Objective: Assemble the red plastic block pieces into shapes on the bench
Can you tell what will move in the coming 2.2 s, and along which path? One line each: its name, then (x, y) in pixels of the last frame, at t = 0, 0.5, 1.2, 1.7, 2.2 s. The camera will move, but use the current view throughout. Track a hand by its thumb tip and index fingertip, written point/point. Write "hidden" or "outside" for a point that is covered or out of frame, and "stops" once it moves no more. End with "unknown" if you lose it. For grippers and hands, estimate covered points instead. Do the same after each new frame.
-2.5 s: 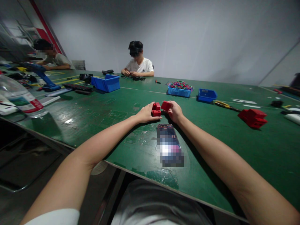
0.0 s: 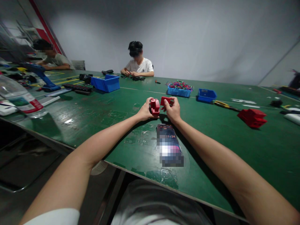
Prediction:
small red plastic block piece: (165, 102) (164, 102) (162, 102) (158, 105) (157, 106)
right hand: (164, 100)/(168, 100) (164, 100)/(167, 100) (162, 100)/(163, 97) (155, 104)/(156, 102) (155, 108)/(152, 103)

